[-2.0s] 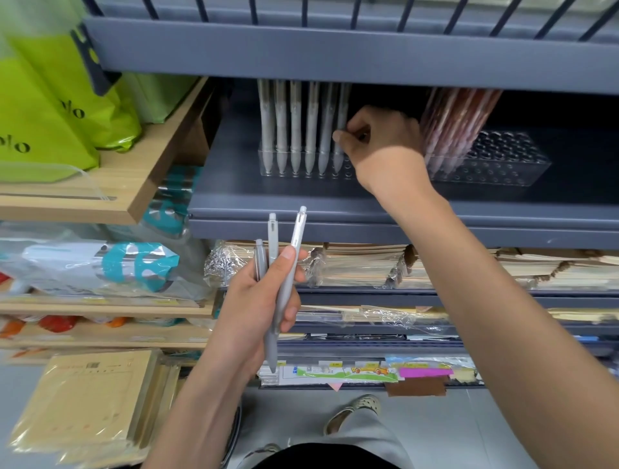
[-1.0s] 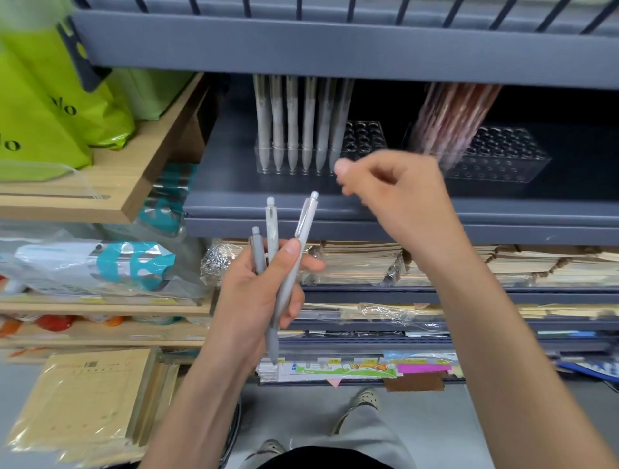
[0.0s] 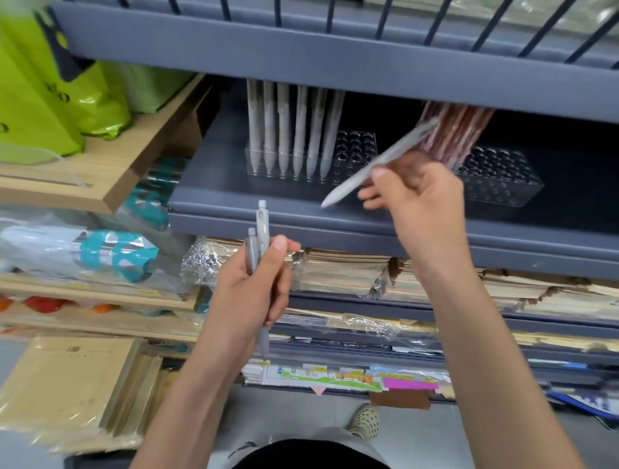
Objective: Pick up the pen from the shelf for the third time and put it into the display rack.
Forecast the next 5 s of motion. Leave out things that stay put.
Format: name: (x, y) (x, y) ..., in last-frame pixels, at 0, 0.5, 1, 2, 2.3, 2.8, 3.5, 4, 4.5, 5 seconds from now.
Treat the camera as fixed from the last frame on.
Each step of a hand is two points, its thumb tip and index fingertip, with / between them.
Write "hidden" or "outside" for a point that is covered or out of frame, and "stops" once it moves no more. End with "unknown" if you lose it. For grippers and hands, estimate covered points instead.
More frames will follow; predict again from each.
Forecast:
white-grey pen: (380, 162) (375, 110) hidden hidden hidden hidden hidden hidden hidden hidden
pale grey pen: (263, 259) (253, 265) (265, 258) (336, 208) (385, 141) (377, 116) (347, 124) (346, 122) (346, 122) hidden
darker grey pen: (258, 293) (242, 299) (244, 293) (288, 277) (271, 276) (271, 254) (280, 229) (288, 218) (381, 157) (365, 126)
left hand: (280, 236)/(298, 249) (254, 251)/(253, 265) (261, 239)/(275, 248) (309, 247)/(324, 251) (280, 233)/(302, 243) (277, 231)/(290, 228) (280, 240)/(283, 229) (279, 239)/(281, 217) (272, 181)/(267, 163) (288, 161)/(270, 144)
right hand: (376, 172)/(373, 167) (378, 114)/(375, 115) (362, 104)/(368, 91) (327, 212)/(325, 202) (376, 149)/(375, 144) (377, 118)/(377, 120) (349, 115)/(357, 109) (348, 146)/(343, 159) (404, 137)/(395, 144) (378, 115)/(368, 125)

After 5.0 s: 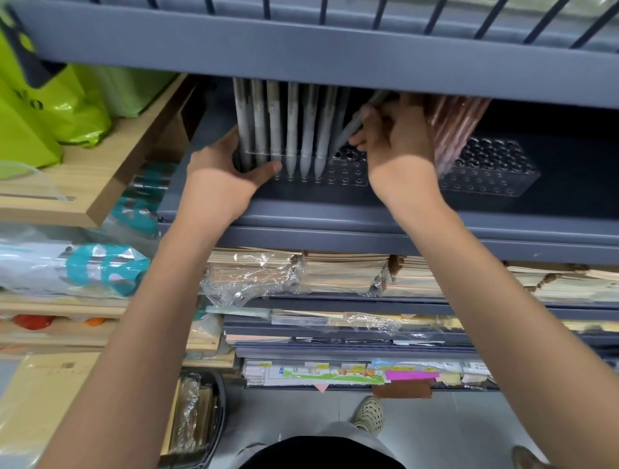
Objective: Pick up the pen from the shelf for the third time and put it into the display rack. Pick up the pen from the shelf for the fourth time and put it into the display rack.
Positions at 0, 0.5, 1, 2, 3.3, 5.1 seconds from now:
darker grey pen: (357, 121) (346, 117) (342, 119) (320, 117) hidden hidden
left hand: (282, 161)/(261, 144) (280, 161)/(262, 136) (278, 161)/(260, 134) (267, 398)/(274, 403) outside unknown
right hand: (372, 109)/(363, 121) (340, 117)/(351, 120) (344, 115)/(345, 115) (429, 425)/(424, 424) outside unknown

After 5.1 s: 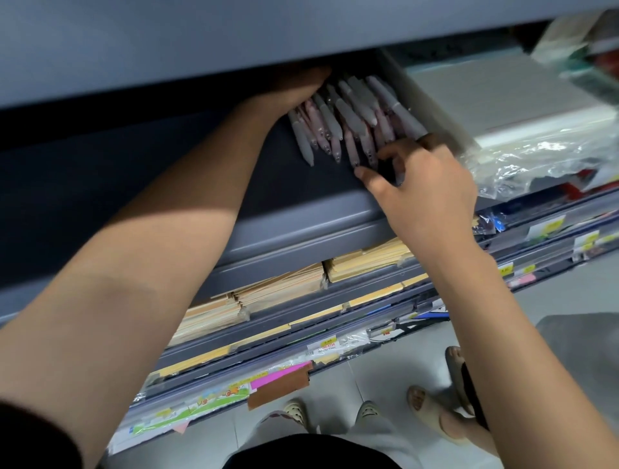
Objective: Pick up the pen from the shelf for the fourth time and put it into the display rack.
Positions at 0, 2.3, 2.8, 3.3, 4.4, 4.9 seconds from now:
bunch of pink and grey pens: hidden hidden hidden (304, 124) (319, 130) (311, 131)
white click pen: (401, 111) (401, 111) (401, 111) (401, 111) (396, 111) (387, 111)

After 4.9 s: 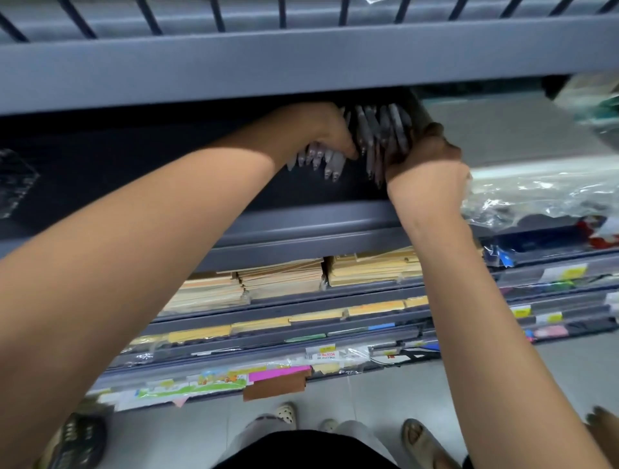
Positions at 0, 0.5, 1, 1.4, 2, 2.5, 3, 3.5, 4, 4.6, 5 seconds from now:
bunch of pink and grey pens: (319, 145) (313, 141) (315, 133) (294, 153) (67, 346) outside outside outside outside outside outside
white click pen: (400, 135) (397, 153) (394, 156) (411, 143) (193, 283) outside outside outside outside outside outside
left hand: (358, 156)/(325, 160) (325, 153)/(311, 181) (319, 146)/(309, 176) (311, 167)/(299, 182) (116, 360)/(108, 316) outside outside outside outside outside outside
right hand: (392, 143)/(417, 134) (414, 141)/(421, 137) (396, 128)/(405, 136) (413, 140)/(406, 164) (195, 319)/(191, 300) outside outside outside outside outside outside

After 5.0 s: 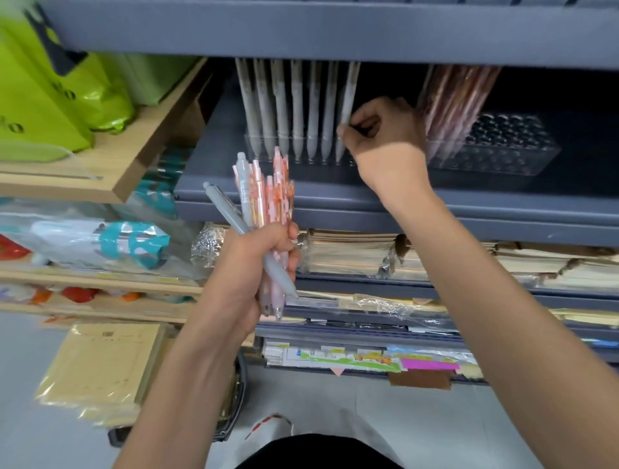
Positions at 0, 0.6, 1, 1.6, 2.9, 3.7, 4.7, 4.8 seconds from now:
bunch of pink and grey pens: (268, 232) (333, 240) (359, 225) (386, 215) (400, 225) (384, 233) (429, 238) (421, 237)
pink patterned pen: hidden (359, 204) (447, 168) (536, 108) (523, 102) hidden hidden hidden
pink patterned pen: hidden hidden hidden hidden (500, 185) (492, 101) (530, 105) (530, 105)
pink patterned pen: hidden hidden hidden hidden hidden (395, 230) (453, 241) (474, 235)
grey click pen: hidden hidden hidden hidden hidden hidden (454, 218) (444, 226)
left hand: (295, 249)/(295, 229) (368, 259)/(364, 225) (385, 230)/(396, 214) (410, 217)/(420, 210) (431, 232)/(429, 218) (411, 236)/(405, 224) (459, 246)/(457, 230) (459, 240)/(452, 224)
right hand: (344, 122)/(353, 123) (359, 167)/(358, 169) (482, 139)/(479, 140) (538, 101)/(557, 96) (526, 150)/(510, 157) (522, 64)/(503, 69) (479, 203)/(480, 207) (506, 188)/(501, 192)

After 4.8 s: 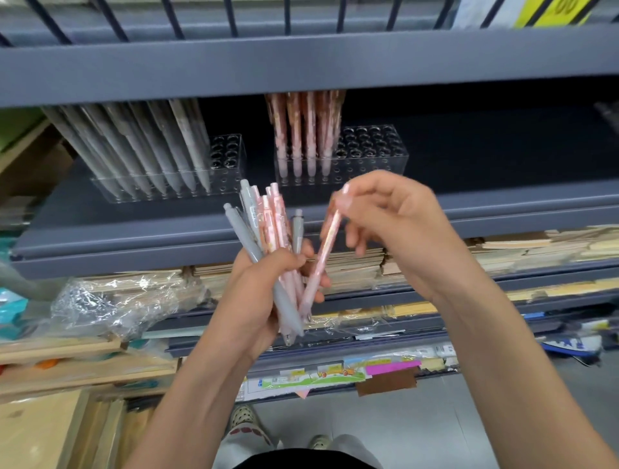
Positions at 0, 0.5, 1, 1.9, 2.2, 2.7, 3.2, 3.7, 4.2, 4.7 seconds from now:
bunch of pink and grey pens: (276, 261) (261, 257) (252, 256) (246, 263) (226, 271) (164, 272) (146, 276) (135, 282) (135, 286) (181, 282)
pink patterned pen: (324, 251) (377, 113) (342, 117) (336, 114) stops
grey click pen: (297, 247) (286, 248) (275, 250) (279, 261) (272, 240) (248, 170) (223, 114) (218, 125) (215, 127) (182, 127)
left hand: (310, 260)/(308, 242) (294, 240)/(288, 232) (277, 243)/(273, 232) (273, 251)/(266, 237) (255, 264)/(245, 243) (198, 265)/(201, 254) (163, 245)/(184, 249) (165, 259)/(163, 258) (161, 263)/(169, 256) (201, 257)/(213, 251)
right hand: (337, 203)/(337, 206) (422, 108)/(420, 87) (350, 77)/(352, 64) (285, 222)/(288, 224) (293, 178)/(290, 184) (253, 158)/(253, 159) (232, 121)/(224, 123) (224, 113)/(226, 90) (228, 121)/(225, 101) (204, 224)/(206, 220)

